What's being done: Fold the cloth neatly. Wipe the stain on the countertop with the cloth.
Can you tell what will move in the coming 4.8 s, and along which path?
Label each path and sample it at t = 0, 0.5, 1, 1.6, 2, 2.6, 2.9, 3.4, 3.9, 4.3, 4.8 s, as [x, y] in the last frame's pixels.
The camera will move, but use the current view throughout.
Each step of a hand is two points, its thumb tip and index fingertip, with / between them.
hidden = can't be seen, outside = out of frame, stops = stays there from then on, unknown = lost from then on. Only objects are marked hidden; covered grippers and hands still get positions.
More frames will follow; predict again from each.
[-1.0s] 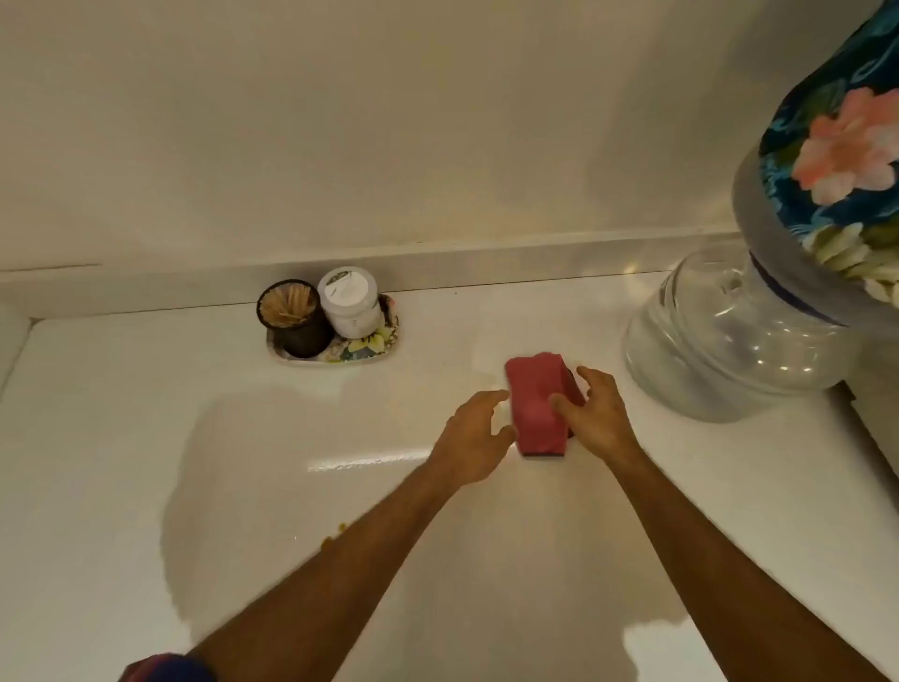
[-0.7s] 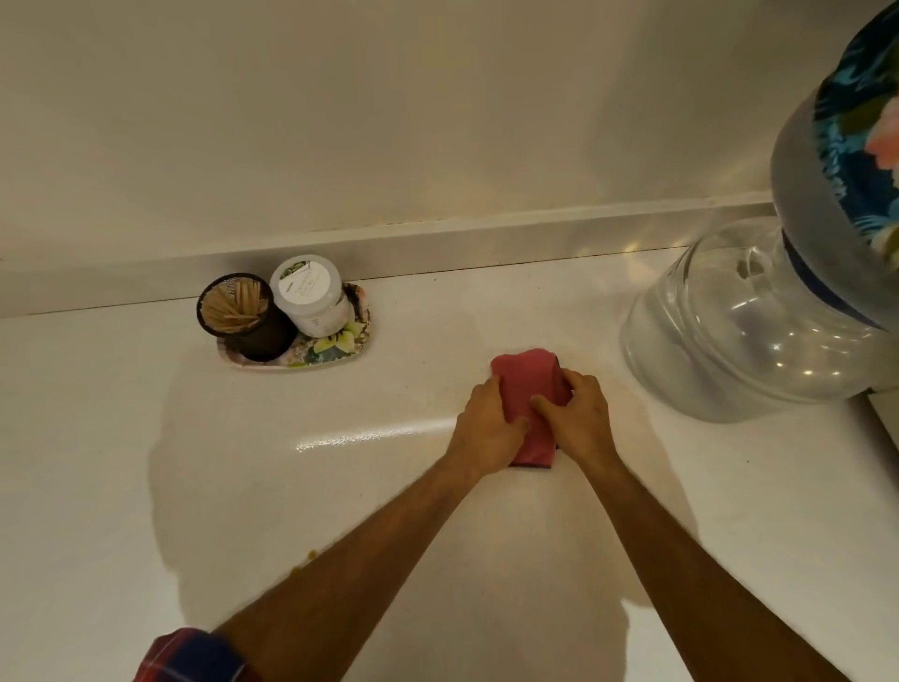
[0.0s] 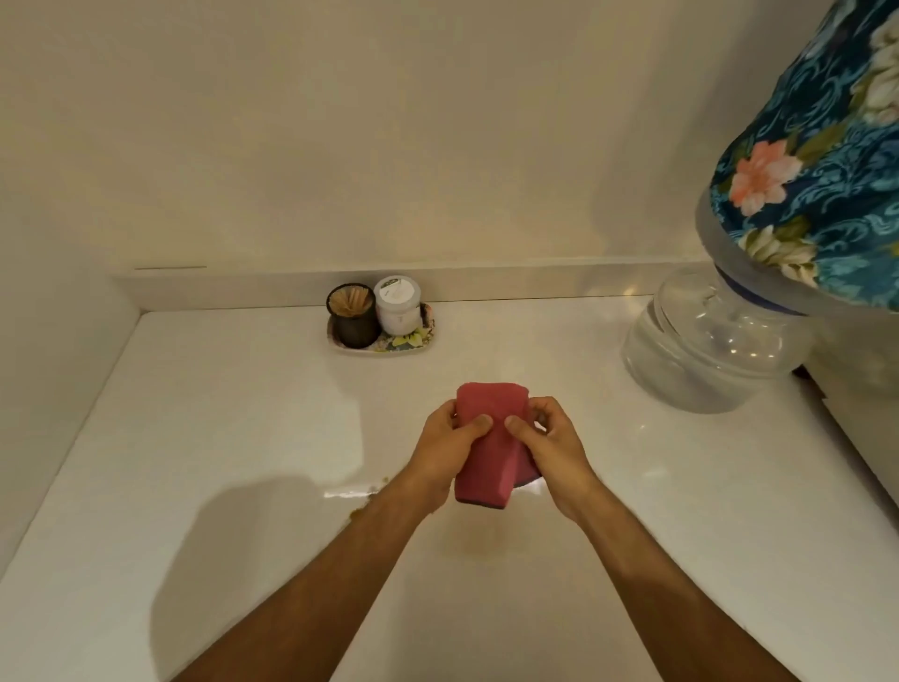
folded pink cloth: [493, 443] [477, 524] [479, 496] [440, 525] [483, 530] [389, 515] [440, 541] [411, 460] [396, 548] [487, 481] [345, 522]
left hand: [489, 419]/[484, 403] [365, 522]/[350, 478] [327, 542]/[310, 485] [327, 543]/[312, 486] [327, 542]/[311, 485] [327, 542]/[312, 484] [327, 542]/[311, 484] [329, 543]/[310, 482] [332, 550]/[308, 481] [332, 550]/[308, 481] [325, 553]/[301, 479]
right hand: [506, 421]/[515, 410] [486, 505]/[497, 476] [452, 502]/[475, 466] [418, 535]/[421, 494] [460, 537]/[468, 496] [369, 524]/[363, 490] [424, 549]/[423, 508] [385, 467]/[399, 432] [378, 575]/[378, 525] [457, 483]/[471, 449] [310, 548]/[321, 499]

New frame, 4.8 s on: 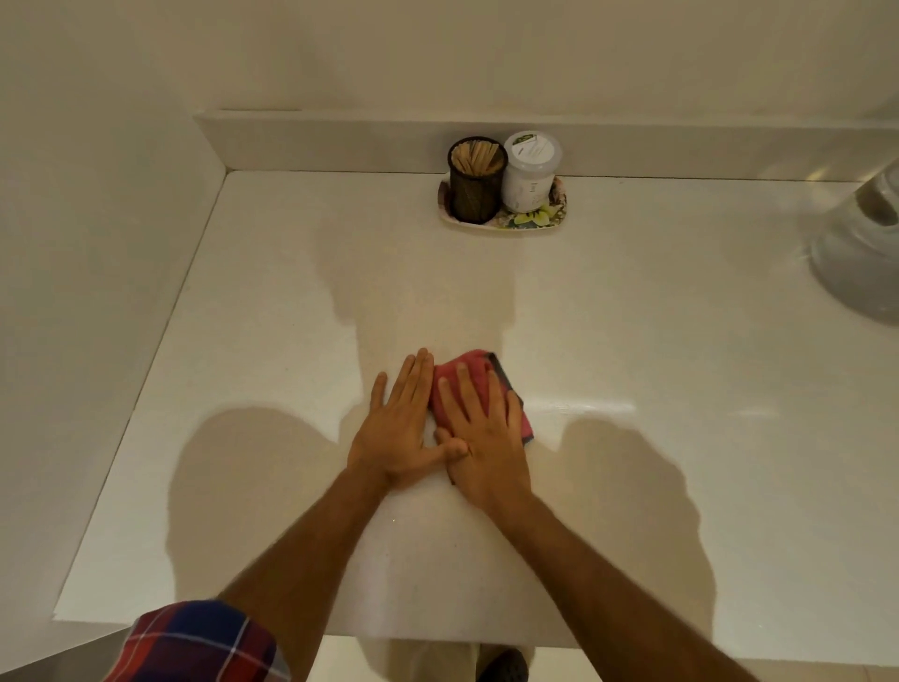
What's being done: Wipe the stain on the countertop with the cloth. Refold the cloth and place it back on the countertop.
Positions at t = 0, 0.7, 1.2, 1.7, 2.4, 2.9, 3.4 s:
folded pink cloth: [478, 408] [656, 384] [496, 330] [537, 444] [656, 449] [680, 316] [762, 256]
left hand: [466, 435]/[428, 357] [472, 438]/[429, 358] [470, 437]/[427, 356] [440, 422]/[427, 359] [442, 422]/[426, 359] [650, 292]/[639, 283] [761, 239]/[738, 211]
right hand: [440, 430]/[449, 381] [622, 392]/[633, 347] [472, 347]/[472, 311] [519, 477]/[514, 425] [668, 445]/[652, 413] [789, 261]/[709, 257] [795, 226]/[786, 194]

